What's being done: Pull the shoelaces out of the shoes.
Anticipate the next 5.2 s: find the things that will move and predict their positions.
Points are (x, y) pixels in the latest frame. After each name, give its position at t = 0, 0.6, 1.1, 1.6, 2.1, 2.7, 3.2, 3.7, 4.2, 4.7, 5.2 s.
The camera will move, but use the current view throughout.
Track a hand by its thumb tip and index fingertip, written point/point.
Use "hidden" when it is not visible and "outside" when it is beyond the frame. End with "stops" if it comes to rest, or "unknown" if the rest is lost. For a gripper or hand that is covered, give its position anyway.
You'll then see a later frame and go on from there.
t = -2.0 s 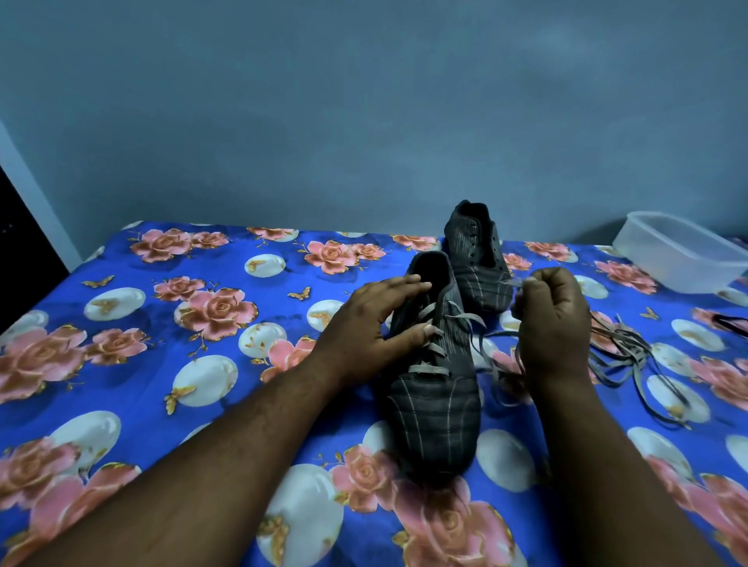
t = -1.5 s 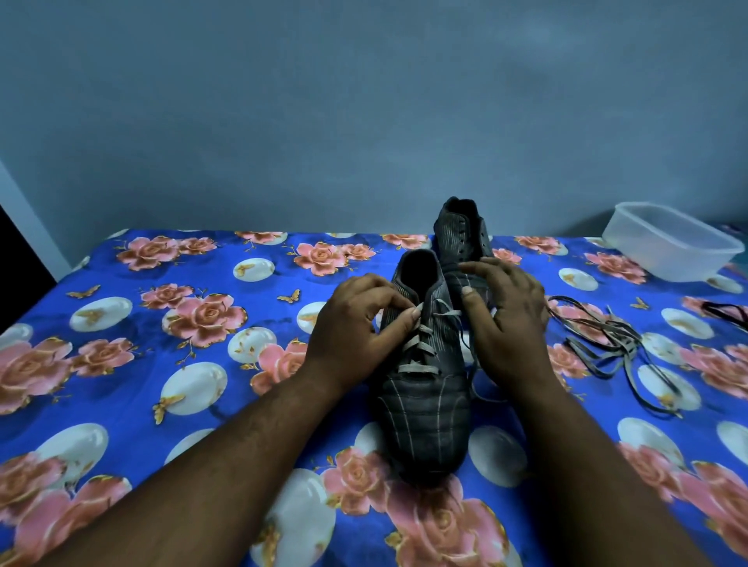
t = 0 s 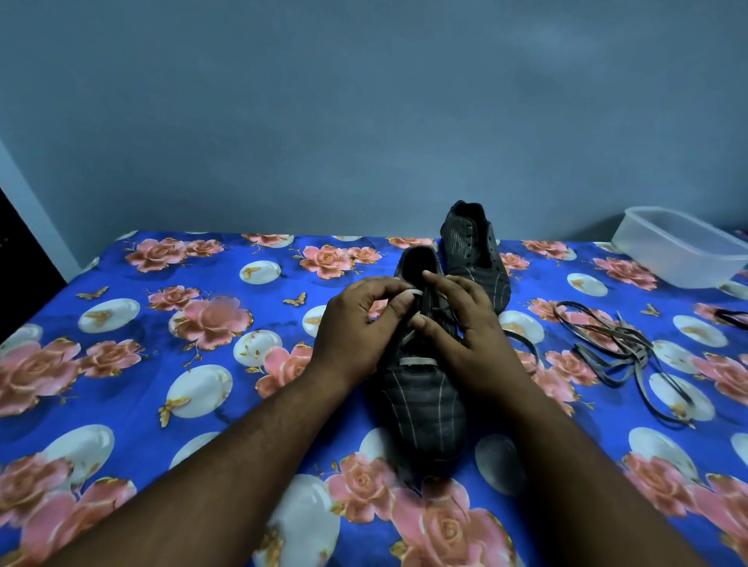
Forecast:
black striped shoe: (421, 362) (421, 362) (422, 362) (422, 362) (422, 362) (422, 363) (420, 362) (422, 362) (423, 357) (420, 343) (422, 346)
grey shoelace: (415, 327) (414, 325) (403, 316) (412, 325) (401, 311) (406, 314) (414, 321) (400, 321) (418, 328) (418, 328) (418, 317)
left hand: (406, 294)/(411, 290) (388, 291)/(391, 281) (366, 303)/(356, 317) (408, 303)/(401, 304) (357, 289)/(349, 291) (378, 294)/(368, 305) (414, 301)/(408, 300) (352, 286)/(352, 301) (397, 295)/(383, 310) (397, 298)/(396, 299) (422, 329)/(398, 276)
right hand: (416, 319)/(425, 273) (420, 320)/(428, 278) (419, 322)/(427, 278) (421, 323)/(426, 278) (418, 322)/(427, 277) (418, 323)/(429, 278) (419, 323)/(429, 277) (419, 323)/(428, 279) (429, 331)/(446, 287) (428, 316)/(446, 288) (423, 318)/(423, 313)

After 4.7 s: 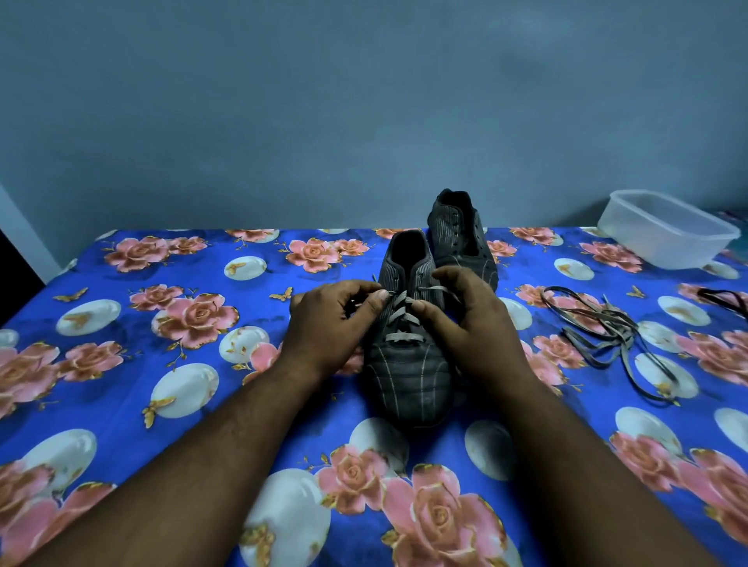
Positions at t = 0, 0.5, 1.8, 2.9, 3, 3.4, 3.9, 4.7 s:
grey shoelace: (403, 313) (404, 307) (407, 310) (406, 307) (407, 307) (431, 303) (410, 305) (402, 306)
left hand: (383, 289)/(382, 290) (409, 319)/(384, 266) stops
right hand: (415, 305)/(432, 277) (410, 307)/(410, 303) (410, 298)/(422, 317) (411, 300)/(415, 305) (415, 298)/(415, 307) (484, 249)/(464, 279) (419, 289)/(423, 300) (406, 299)/(418, 298)

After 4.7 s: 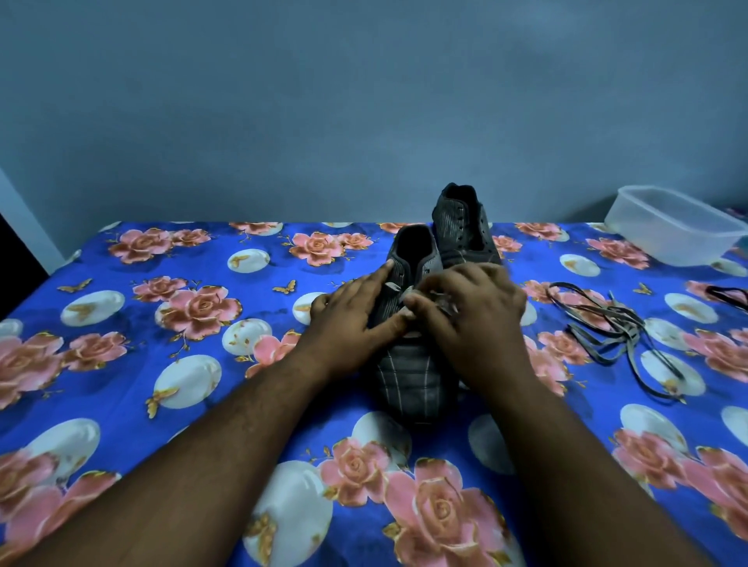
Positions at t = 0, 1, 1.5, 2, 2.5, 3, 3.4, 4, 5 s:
grey shoelace: (407, 299) (407, 301) (409, 301) (429, 296) (435, 309) (413, 310) (408, 307) (400, 305) (406, 303)
left hand: (409, 313)/(390, 259) (408, 314)/(391, 261) (407, 313)/(390, 261) (411, 310)/(391, 258) (411, 299)/(407, 278) (403, 295)/(401, 303) (401, 285)/(400, 280) (376, 288)/(370, 307) (401, 285)/(400, 290)
right hand: (410, 292)/(422, 292) (416, 289)/(426, 301) (416, 298)/(421, 305) (476, 256)/(461, 268) (509, 269)/(527, 255) (439, 298)/(416, 261) (435, 300)/(429, 249) (404, 308)/(430, 257) (409, 313)/(429, 255)

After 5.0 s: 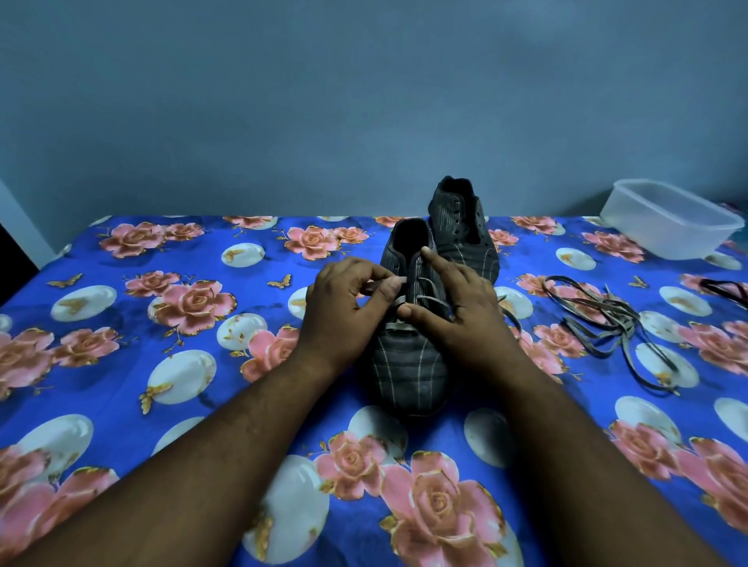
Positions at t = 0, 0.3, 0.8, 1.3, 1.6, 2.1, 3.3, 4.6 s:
left hand: (397, 278)/(395, 284) (379, 278)/(372, 291) (391, 274)/(387, 276) (342, 291)/(330, 304) (387, 271)/(383, 271) (355, 289)/(341, 307) (378, 275)/(369, 264) (384, 281)/(385, 289)

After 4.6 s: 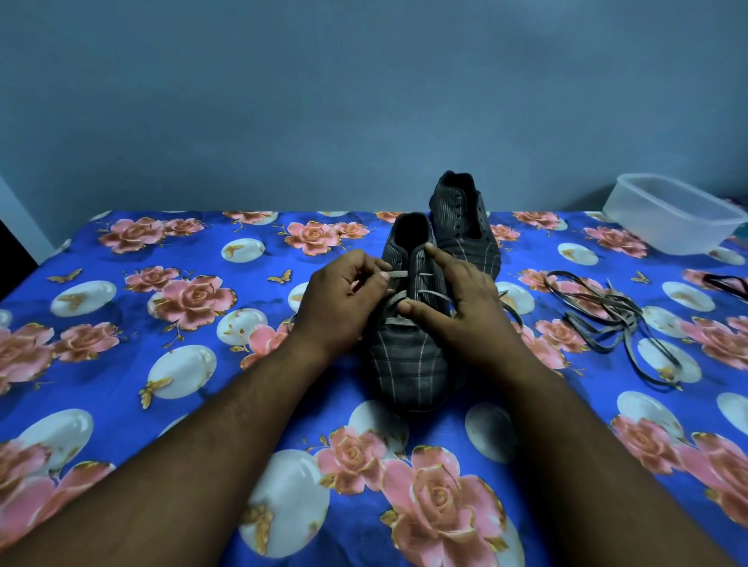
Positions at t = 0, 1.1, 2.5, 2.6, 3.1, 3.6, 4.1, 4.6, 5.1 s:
grey shoelace: (397, 293) (402, 303) (402, 291) (398, 293) (404, 293) (403, 292) (401, 291) (419, 289) (404, 291)
left hand: (385, 275)/(386, 283) (373, 267)/(361, 252) (408, 295)/(390, 250) (412, 309)/(388, 250) (413, 314)/(386, 251) stops
right hand: (401, 302)/(426, 247) (432, 282)/(441, 278) (408, 291)/(414, 288) (407, 291)/(414, 294) (418, 294)/(418, 302) (413, 293)/(413, 302) (408, 290)/(421, 291) (443, 259)/(441, 289) (414, 288)/(423, 300)

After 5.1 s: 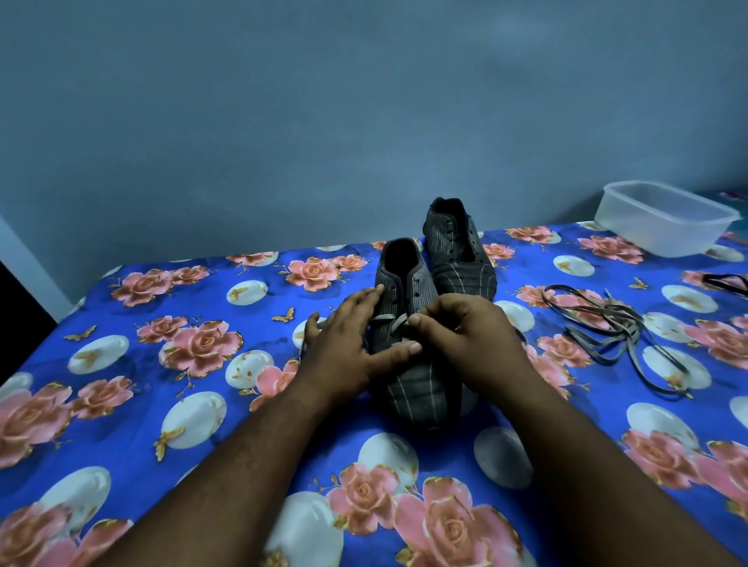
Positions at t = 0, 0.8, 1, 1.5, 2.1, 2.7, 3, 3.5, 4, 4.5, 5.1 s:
grey shoelace: (402, 321) (399, 322) (401, 320) (414, 322) (422, 313) (402, 322) (425, 312) (405, 322) (404, 329) (428, 317) (408, 325)
left hand: (416, 346)/(382, 283) (416, 346)/(382, 283) (416, 345)/(383, 282) (417, 344)/(383, 283) (418, 346)/(382, 282) (416, 344)/(383, 283) (417, 346)/(383, 283) (415, 346)/(383, 282) (403, 350)/(383, 283) (417, 347)/(383, 283) (402, 320)/(397, 318)
right hand: (411, 318)/(421, 329) (403, 321)/(420, 322) (411, 316)/(418, 323) (448, 283)/(455, 270) (469, 265)/(464, 272) (406, 322)/(418, 324) (464, 267)/(458, 280) (410, 309)/(421, 319) (391, 324)/(420, 339) (441, 289)/(446, 298) (423, 322)/(406, 287)

